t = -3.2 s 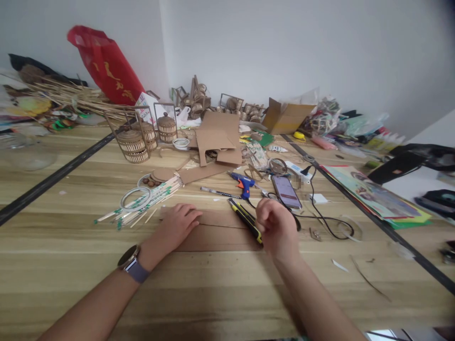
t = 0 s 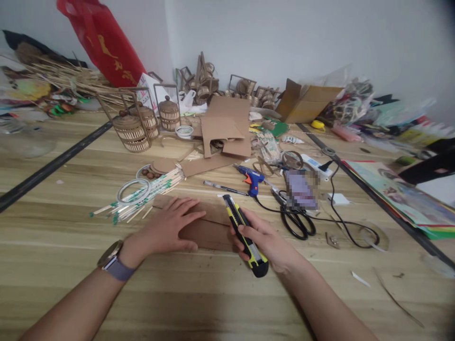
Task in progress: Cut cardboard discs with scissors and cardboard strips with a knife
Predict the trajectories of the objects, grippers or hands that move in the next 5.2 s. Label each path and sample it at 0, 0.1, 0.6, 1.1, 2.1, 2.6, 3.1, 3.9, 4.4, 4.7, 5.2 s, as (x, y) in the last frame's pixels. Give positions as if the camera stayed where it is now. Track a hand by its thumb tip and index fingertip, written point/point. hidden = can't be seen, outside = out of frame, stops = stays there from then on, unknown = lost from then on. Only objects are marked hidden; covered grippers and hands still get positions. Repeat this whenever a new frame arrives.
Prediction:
yellow and black utility knife: (245, 235) (245, 237) (243, 241) (243, 240) (212, 237) (211, 238) (207, 237) (204, 239) (206, 239) (208, 239) (211, 239)
right hand: (234, 227)/(231, 219) (233, 229)/(230, 220) (232, 234)/(226, 218) (231, 234)/(227, 219) (215, 241)/(218, 236) (216, 241)/(214, 234) (222, 237)/(214, 235) (225, 236)/(211, 235) (225, 236)/(209, 230) (228, 237)/(212, 233) (229, 236)/(215, 231)

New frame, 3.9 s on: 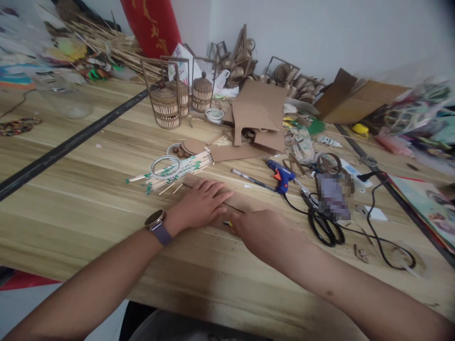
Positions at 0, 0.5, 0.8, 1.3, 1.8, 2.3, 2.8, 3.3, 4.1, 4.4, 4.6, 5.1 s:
yellow and black utility knife: (230, 224) (231, 225) (233, 226) (235, 226) (239, 228) (244, 230) (248, 231) (254, 233) (259, 236) (259, 236) (260, 237) (269, 241)
right hand: (252, 226)/(236, 222) (251, 226)/(233, 217) (255, 227)/(236, 220) (254, 227)/(239, 219) (255, 229)/(240, 220) (263, 231)/(247, 225) (259, 232)/(250, 225) (264, 234)/(254, 227) (274, 236)/(259, 230) (275, 236)/(259, 230) (277, 237)/(260, 231) (288, 240)/(266, 231)

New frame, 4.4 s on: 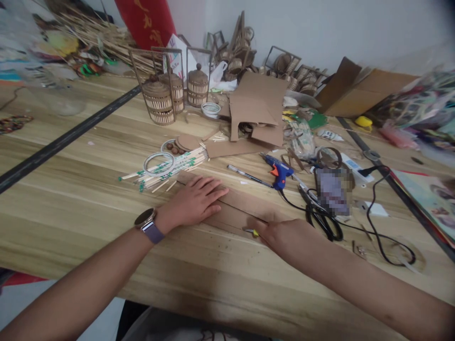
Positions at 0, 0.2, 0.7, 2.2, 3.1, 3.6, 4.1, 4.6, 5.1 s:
yellow and black utility knife: (255, 233) (256, 234) (265, 237) (309, 254) (233, 225) (233, 224) (232, 224) (226, 223) (233, 227)
right hand: (271, 233)/(255, 227) (272, 234)/(256, 228) (284, 237)/(263, 228) (316, 255)/(303, 247) (237, 227)/(235, 219) (236, 227)/(233, 216) (234, 229)/(229, 214) (246, 224)/(231, 218) (253, 226)/(240, 222)

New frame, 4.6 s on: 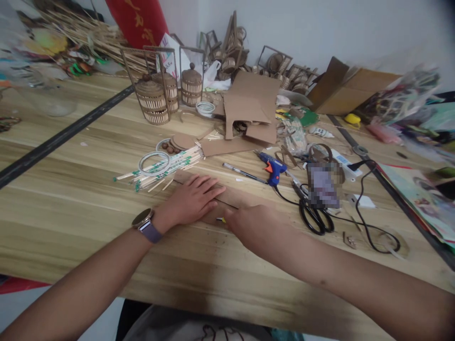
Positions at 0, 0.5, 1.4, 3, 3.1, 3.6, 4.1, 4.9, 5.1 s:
yellow and black utility knife: (223, 220) (230, 223) (256, 232) hidden (337, 263) (309, 258) (293, 261) (254, 225) (235, 220)
right hand: (242, 219)/(228, 214) (249, 222)/(237, 218) (269, 229)/(257, 225) unknown

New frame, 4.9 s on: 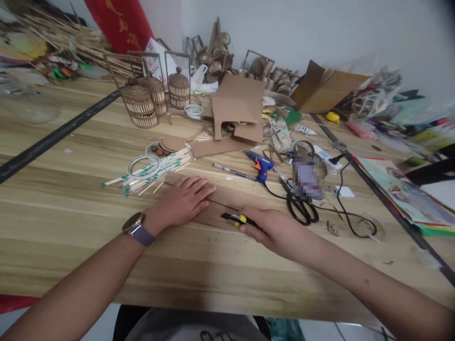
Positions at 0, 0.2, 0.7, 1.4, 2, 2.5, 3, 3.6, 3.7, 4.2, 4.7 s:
yellow and black utility knife: (244, 221) (227, 218) (224, 220) (215, 218) (234, 224) (264, 232) (290, 237) (254, 231) (247, 230) (215, 225) (214, 225)
right hand: (240, 226)/(240, 227) (229, 223)/(230, 218) (226, 223)/(221, 213) (234, 220)/(218, 212) (257, 225)/(239, 223) (289, 232)/(267, 230) (306, 236)/(298, 240) (249, 232)/(246, 221) (243, 232)/(243, 221) (218, 228)/(218, 219) (218, 225)/(219, 221)

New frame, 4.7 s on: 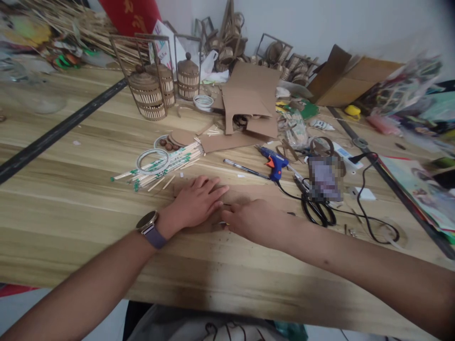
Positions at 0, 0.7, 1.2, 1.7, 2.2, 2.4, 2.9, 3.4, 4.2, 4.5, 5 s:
yellow and black utility knife: (224, 224) (223, 224) (221, 224) (218, 225) (227, 226) (233, 226) (270, 225) (228, 225) (224, 226) (227, 226) (234, 225)

